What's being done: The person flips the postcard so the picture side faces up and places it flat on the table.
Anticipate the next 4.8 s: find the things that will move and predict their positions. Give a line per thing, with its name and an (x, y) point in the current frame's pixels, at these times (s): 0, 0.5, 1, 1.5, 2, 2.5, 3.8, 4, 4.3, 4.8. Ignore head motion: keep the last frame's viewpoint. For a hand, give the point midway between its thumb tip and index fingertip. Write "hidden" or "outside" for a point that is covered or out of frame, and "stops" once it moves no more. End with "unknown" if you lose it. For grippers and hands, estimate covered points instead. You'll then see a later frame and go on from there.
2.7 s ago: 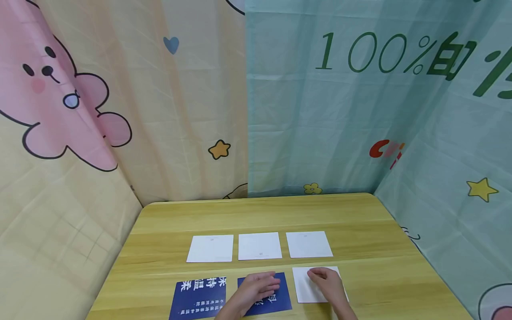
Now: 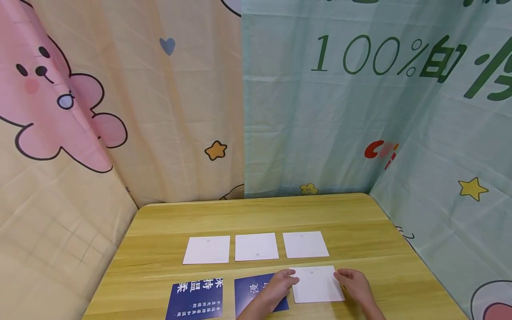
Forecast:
left hand: (297, 277) (291, 277) (294, 277) (295, 278) (294, 277) (295, 275) (298, 272) (298, 271) (297, 269) (292, 267)
right hand: (336, 276) (336, 276) (337, 277) (338, 278) (337, 278) (338, 277) (343, 275) (343, 275) (342, 273) (347, 271)

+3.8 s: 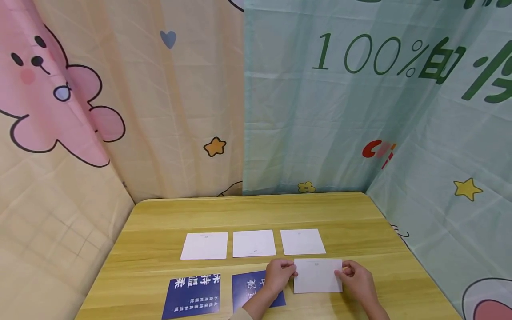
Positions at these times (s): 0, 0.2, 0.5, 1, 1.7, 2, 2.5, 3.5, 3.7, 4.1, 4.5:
left hand: (295, 269) (296, 268) (294, 266) (290, 264) (293, 268) (296, 273) (299, 281) (300, 288) stops
right hand: (339, 272) (339, 273) (339, 270) (343, 269) (343, 275) (344, 276) (345, 285) (341, 291) stops

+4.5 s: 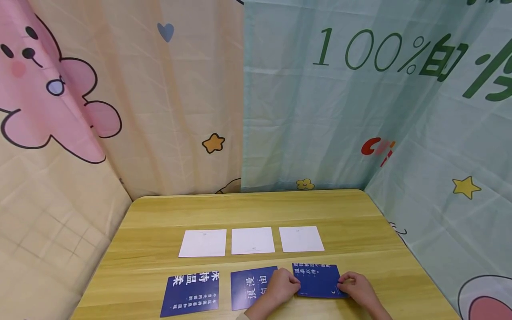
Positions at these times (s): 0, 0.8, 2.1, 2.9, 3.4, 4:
left hand: (300, 288) (300, 290) (296, 290) (295, 292) (293, 289) (238, 264)
right hand: (339, 288) (341, 286) (339, 280) (340, 282) (339, 283) (310, 258)

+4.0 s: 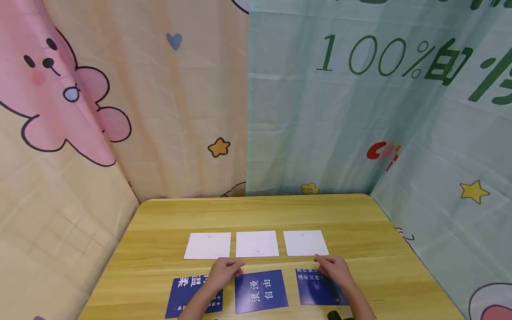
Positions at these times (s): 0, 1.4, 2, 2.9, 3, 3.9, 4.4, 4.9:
left hand: (242, 266) (176, 245) (177, 246) (181, 245) stops
right hand: (314, 262) (232, 239) (230, 241) (227, 242) (228, 242) (230, 243) (226, 244) (225, 243)

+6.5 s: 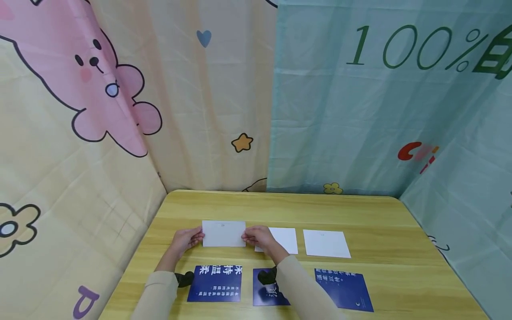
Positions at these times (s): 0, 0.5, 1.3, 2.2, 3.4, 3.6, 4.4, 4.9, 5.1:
left hand: (200, 230) (200, 231) (199, 233) (201, 239) stops

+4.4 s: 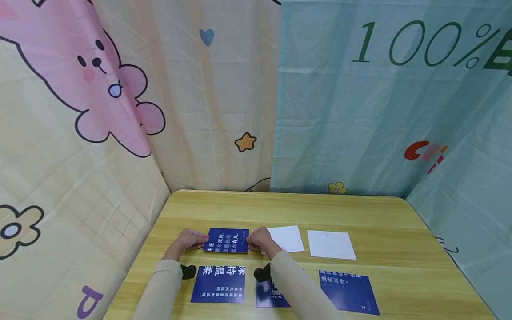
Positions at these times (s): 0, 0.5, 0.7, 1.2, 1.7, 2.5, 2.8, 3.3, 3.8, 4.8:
left hand: (205, 241) (205, 241) (205, 241) (202, 241) (210, 229) (249, 234) (249, 235) (254, 237) (256, 237) (261, 237)
right hand: (246, 243) (246, 243) (246, 243) (245, 244) (252, 237) (297, 231) (302, 235) stops

